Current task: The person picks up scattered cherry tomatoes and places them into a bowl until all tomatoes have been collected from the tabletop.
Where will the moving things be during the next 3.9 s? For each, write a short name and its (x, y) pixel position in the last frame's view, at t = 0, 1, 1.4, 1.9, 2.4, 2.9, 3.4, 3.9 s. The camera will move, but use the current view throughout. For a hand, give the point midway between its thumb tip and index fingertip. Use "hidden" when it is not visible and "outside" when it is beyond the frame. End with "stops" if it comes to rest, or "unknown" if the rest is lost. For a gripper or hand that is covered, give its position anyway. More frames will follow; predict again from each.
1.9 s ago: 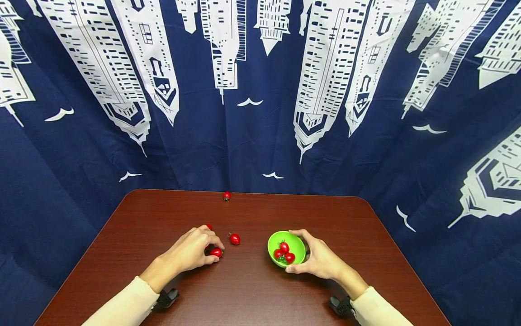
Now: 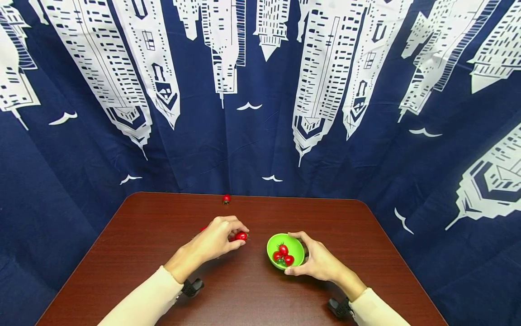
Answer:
red cherry tomato: (241, 236) (268, 232) (275, 234) (277, 235) (276, 241) (274, 248) stops
left hand: (251, 237) (279, 233) (286, 235) (288, 236) (289, 237) (281, 238) (259, 239) (234, 241)

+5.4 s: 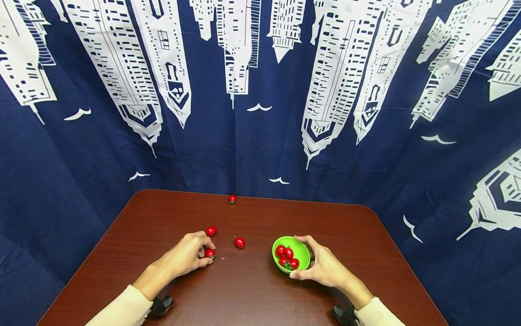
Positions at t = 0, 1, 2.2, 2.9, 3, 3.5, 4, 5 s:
red cherry tomato: (209, 253) (216, 252) (245, 240) (268, 233) (271, 233) (289, 235) (298, 239) (299, 255)
left hand: (219, 255) (225, 255) (253, 244) (277, 237) (280, 237) (297, 239) (307, 243) (306, 242)

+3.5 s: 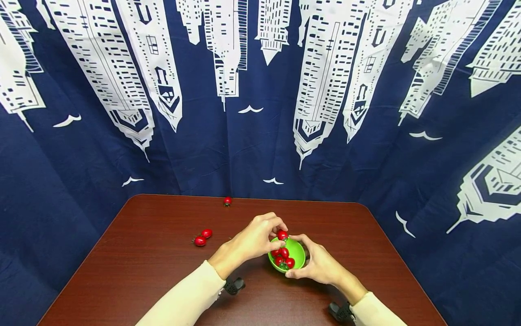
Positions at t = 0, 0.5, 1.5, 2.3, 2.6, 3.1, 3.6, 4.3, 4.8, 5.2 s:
red cherry tomato: (282, 235) (292, 238) (293, 254) stops
left hand: (291, 238) (301, 242) (300, 241) (274, 234) (261, 233) (233, 240) (220, 243) (212, 248) stops

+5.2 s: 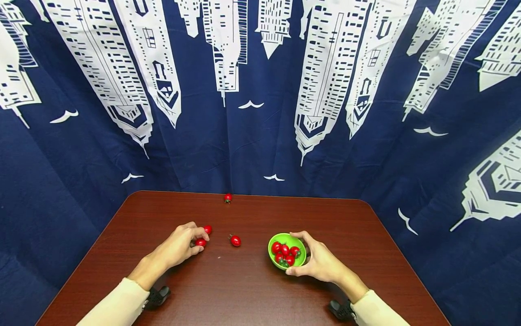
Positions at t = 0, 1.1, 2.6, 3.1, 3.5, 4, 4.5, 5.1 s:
red cherry tomato: (201, 243) (223, 239) (275, 228) (281, 227) (289, 230) (289, 242) stops
left hand: (211, 245) (233, 241) (284, 231) (290, 231) (298, 233) (299, 230) (283, 228) (258, 226)

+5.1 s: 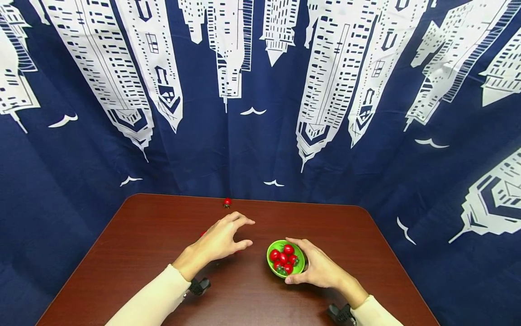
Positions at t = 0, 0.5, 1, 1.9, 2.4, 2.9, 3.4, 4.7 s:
red cherry tomato: (204, 235) (204, 235) (204, 235) (206, 236) (205, 235) (211, 233) (223, 233) (276, 244)
left hand: (258, 233) (235, 232) (222, 236) (215, 238) (214, 237) (220, 234) (232, 234) (283, 247)

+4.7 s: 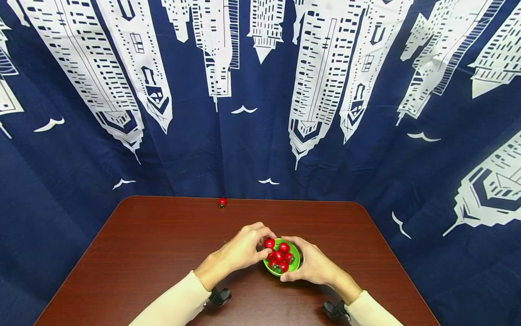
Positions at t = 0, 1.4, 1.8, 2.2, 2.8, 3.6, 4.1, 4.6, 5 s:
red cherry tomato: (269, 243) (270, 254) stops
left hand: (277, 246) (280, 246) (270, 244) (257, 242) (247, 247) (241, 247) stops

